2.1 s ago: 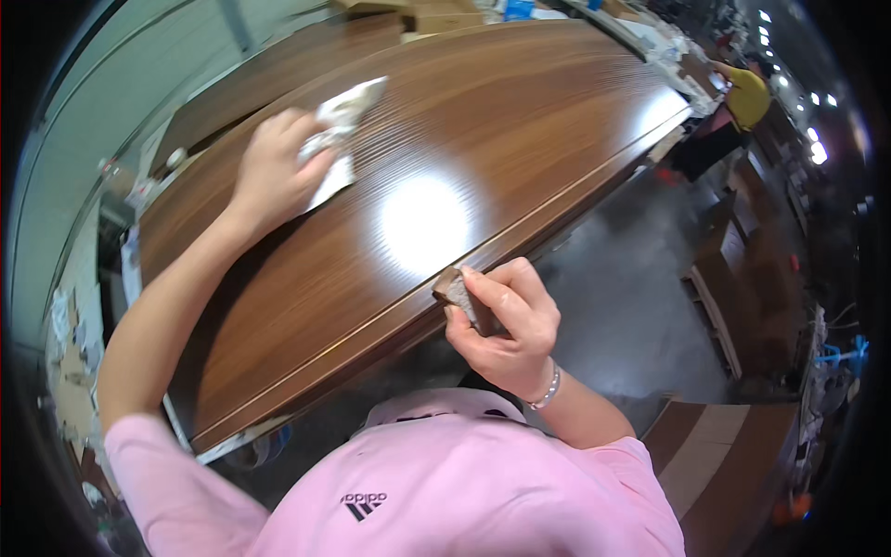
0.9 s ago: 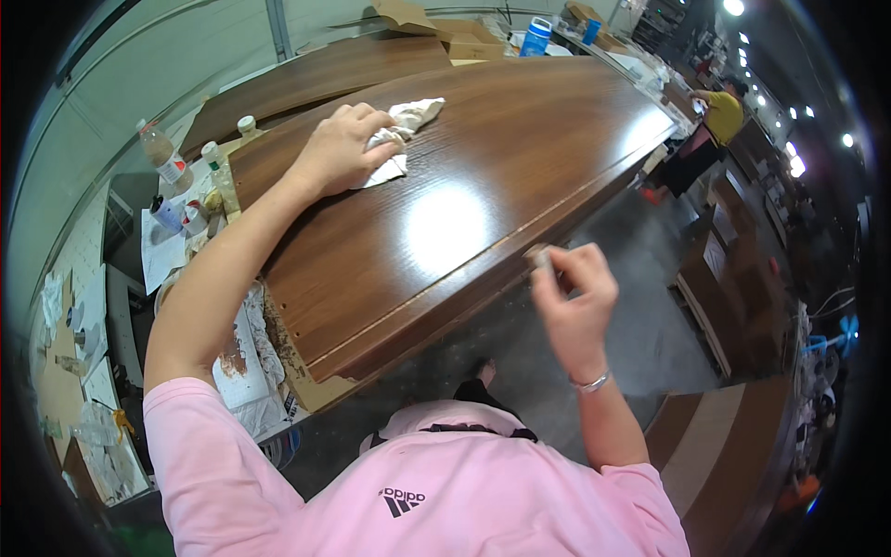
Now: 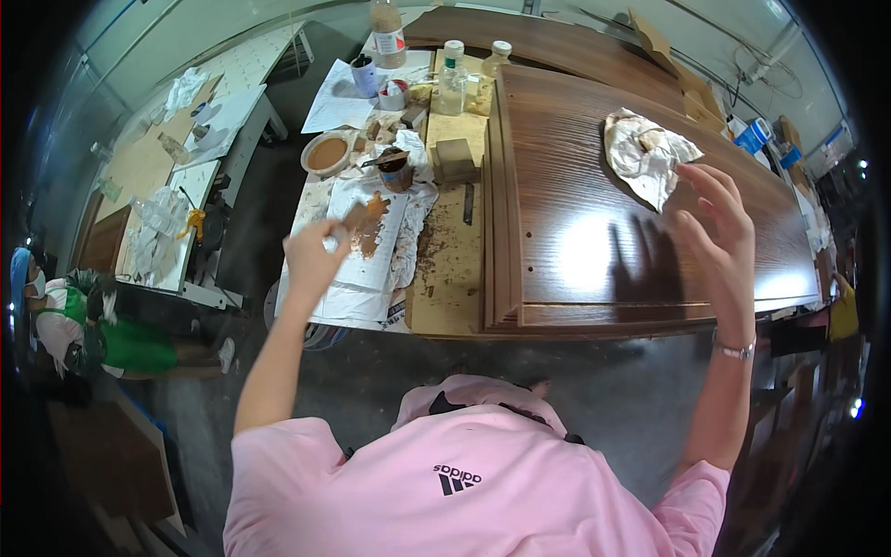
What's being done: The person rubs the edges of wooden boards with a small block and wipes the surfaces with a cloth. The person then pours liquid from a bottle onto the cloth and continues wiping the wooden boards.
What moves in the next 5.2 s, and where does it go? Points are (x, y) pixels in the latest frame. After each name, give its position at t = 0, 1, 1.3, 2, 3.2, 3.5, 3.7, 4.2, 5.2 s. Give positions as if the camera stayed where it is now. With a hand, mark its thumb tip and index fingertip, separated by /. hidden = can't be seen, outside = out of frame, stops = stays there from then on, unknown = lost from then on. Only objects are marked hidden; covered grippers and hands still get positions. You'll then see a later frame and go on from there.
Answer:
stained white cloth: (646, 156) (746, 298) (567, 268) (587, 294) (759, 353) (747, 326) (717, 290) (721, 248) (672, 305)
small brown sanding block: (348, 223) (388, 291) stops
left hand: (344, 234)/(339, 227) (602, 143)/(604, 122) (602, 144)/(607, 126) (611, 143)/(611, 125) (598, 138)/(599, 121) (645, 200)/(648, 178) (688, 289)/(685, 275) (653, 119)/(660, 114) (675, 322)/(686, 301)
right hand: (685, 216)/(688, 167) (718, 323)/(729, 300) (542, 353)/(550, 327) (532, 375)/(531, 350) (774, 362)/(772, 347) (780, 322)/(762, 309) (753, 270)/(730, 254) (757, 247)/(751, 234) (744, 270)/(741, 262)

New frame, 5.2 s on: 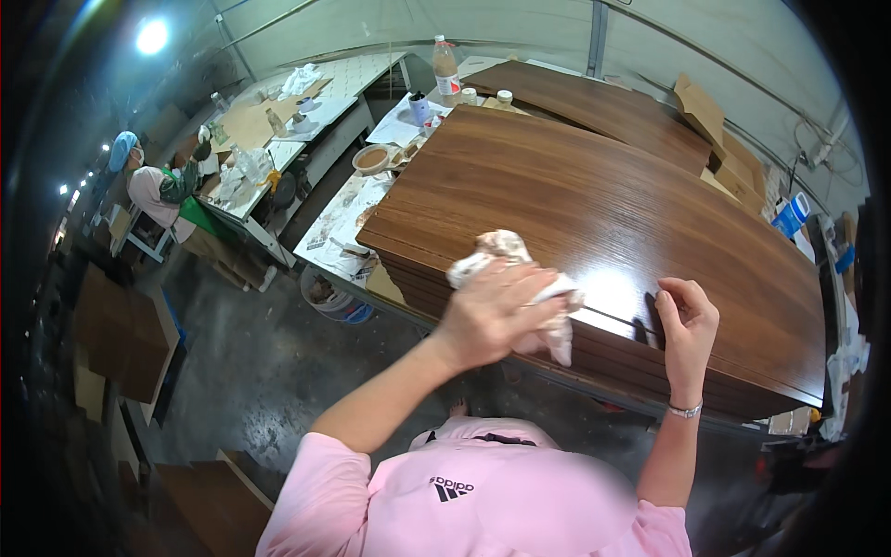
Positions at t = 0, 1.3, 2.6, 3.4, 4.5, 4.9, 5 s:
stained white cloth: (515, 285) (794, 404) (777, 326) (768, 319) (791, 303) stops
small brown sanding block: (355, 253) hidden (351, 245) (346, 196) (661, 367) (704, 388) (719, 396)
left hand: (525, 309)/(533, 286) (510, 231)/(517, 204) (345, 259)/(347, 247) (328, 226)/(312, 194) (589, 356)/(607, 325) (641, 387)/(669, 362) (635, 386)/(660, 359)
right hand: (661, 295)/(660, 286) (776, 422)/(791, 400) (774, 346)/(778, 330) (770, 349)/(768, 324) (791, 327)/(791, 310) (786, 325)/(786, 312) (783, 322)/(784, 312)

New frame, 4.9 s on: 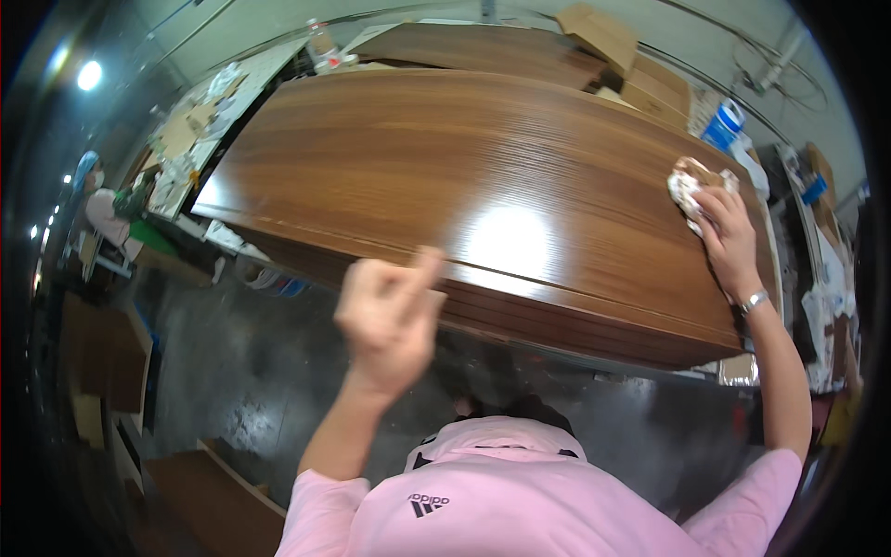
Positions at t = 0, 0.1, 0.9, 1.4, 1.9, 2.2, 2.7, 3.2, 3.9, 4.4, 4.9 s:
stained white cloth: (696, 189) (692, 184) (708, 182) (709, 177) (710, 176) (711, 175) (715, 175) (492, 231) (610, 237) (791, 370) (780, 355)
small brown sanding block: (433, 267) (422, 273) (753, 346) (688, 324) (433, 282) (428, 265) (275, 251) (265, 144) (299, 132) stops
left hand: (427, 295)/(436, 254) (413, 293)/(419, 250) (738, 367)/(764, 340) (665, 346)/(699, 310) (435, 297)/(426, 259) (427, 286)/(432, 247) (277, 263)/(264, 239) (266, 158)/(260, 129) (288, 143)/(293, 116) (298, 139)/(309, 119) (292, 141)/(304, 123)
right hand: (704, 217)/(700, 199) (697, 213)/(694, 198) (700, 200)/(696, 186) (708, 204)/(705, 188) (713, 203)/(710, 187) (716, 203)/(711, 186) (722, 207)/(716, 188) (499, 291)/(476, 252) (572, 292)/(577, 243) (793, 372)/(799, 363) (796, 350)/(796, 351)

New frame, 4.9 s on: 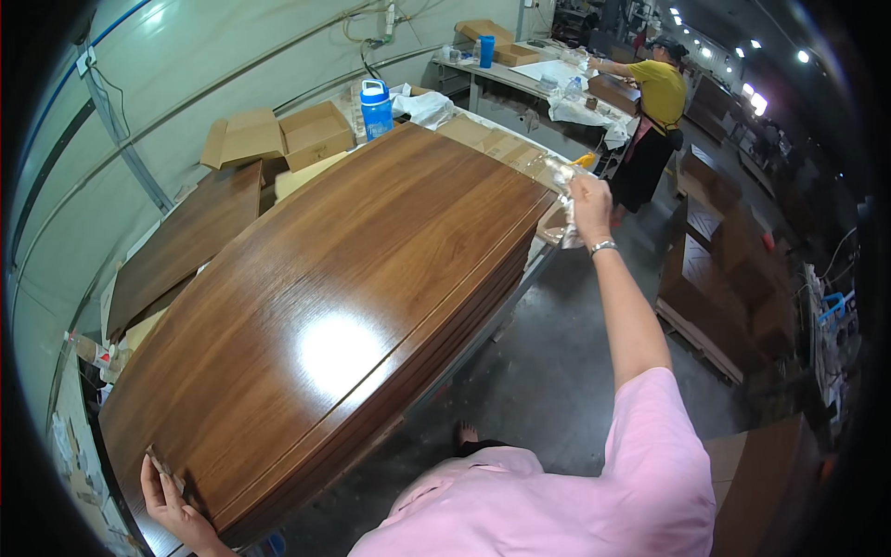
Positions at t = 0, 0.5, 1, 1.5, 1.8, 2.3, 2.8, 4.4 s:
stained white cloth: (565, 202) (365, 389) (488, 276) (560, 308) (564, 349) (580, 361) (577, 347) (466, 303)
small brown sanding block: (157, 462) (156, 459) (157, 460) (338, 389) (408, 319) (504, 221) (496, 228) (214, 455)
left hand: (159, 475)/(148, 453) (158, 473)/(146, 452) (160, 472)/(147, 453) (327, 416)/(332, 379) (387, 345)/(409, 316) (491, 233)/(498, 220) (481, 241)/(492, 223) (216, 468)/(206, 446)
right hand: (572, 185)/(573, 184) (380, 430)/(365, 420) (483, 316)/(484, 306) (569, 294)/(570, 287) (580, 332)/(581, 325) (591, 346)/(594, 342) (586, 334)/(589, 329) (436, 289)/(442, 281)

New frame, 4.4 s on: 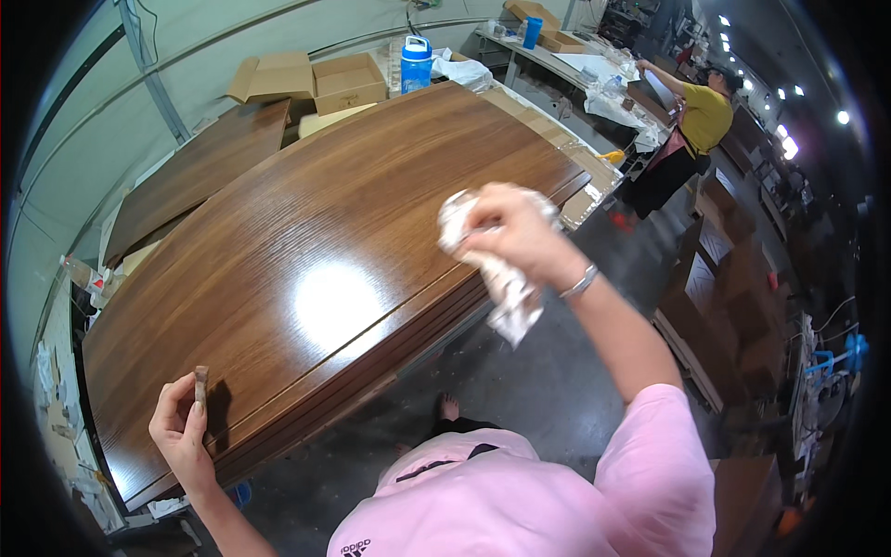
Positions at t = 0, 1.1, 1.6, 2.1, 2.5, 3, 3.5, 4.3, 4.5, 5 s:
stained white cloth: (494, 265) (608, 191) (338, 312) (502, 215) (308, 335) (432, 252) (517, 139) (220, 379) (185, 407) (157, 440)
small brown sanding block: (200, 387) (191, 383) (180, 382) (180, 377) (178, 379) (181, 375) (177, 386) (123, 411) (93, 442) (100, 448)
left hand: (201, 401)/(193, 376) (192, 397)/(186, 378) (175, 395)/(168, 373) (179, 396)/(170, 371) (178, 396)/(167, 373) (179, 394)/(168, 368) (176, 397)/(169, 378) (132, 431)/(118, 414) (101, 458)/(91, 443) (105, 466)/(95, 449)
right hand: (467, 244)/(474, 237) (604, 154)/(613, 155) (286, 429)/(267, 412) (521, 192)/(507, 167) (303, 448)/(252, 395) (416, 270)/(383, 250) (508, 111)/(515, 114) (244, 452)/(195, 417) (206, 479)/(164, 443) (171, 495)/(142, 469)

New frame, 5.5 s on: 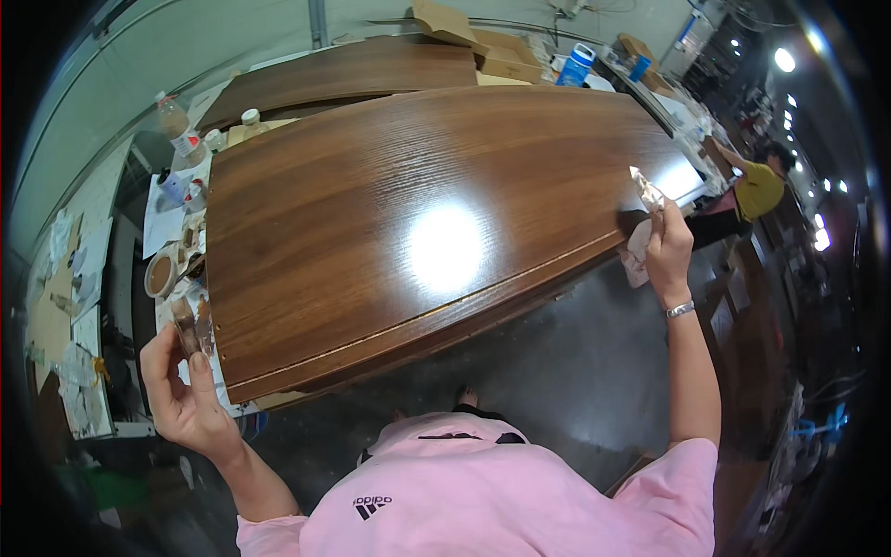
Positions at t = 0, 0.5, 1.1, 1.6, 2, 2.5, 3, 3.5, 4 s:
stained white cloth: (645, 223) (584, 187) (571, 184) (568, 184) (567, 185) (569, 182) (461, 293) (601, 243) (466, 294)
small brown sanding block: (185, 327) (365, 347) (348, 347) (272, 377) (385, 344) (570, 298) (284, 257) (279, 259) (155, 385)
left hand: (189, 354)/(166, 325) (368, 374)/(357, 338) (364, 368)/(343, 337) (285, 402)/(262, 378) (397, 370)/(381, 340) (558, 321)/(579, 292) (283, 277)/(275, 253) (275, 279)/(266, 256) (168, 401)/(147, 387)
right hand: (657, 211)/(653, 191) (581, 204)/(578, 167) (578, 197)/(568, 168) (574, 197)/(565, 167) (575, 198)/(569, 168) (566, 198)/(564, 170) (427, 345)/(397, 310) (579, 266)/(577, 233) (458, 337)/(423, 313)

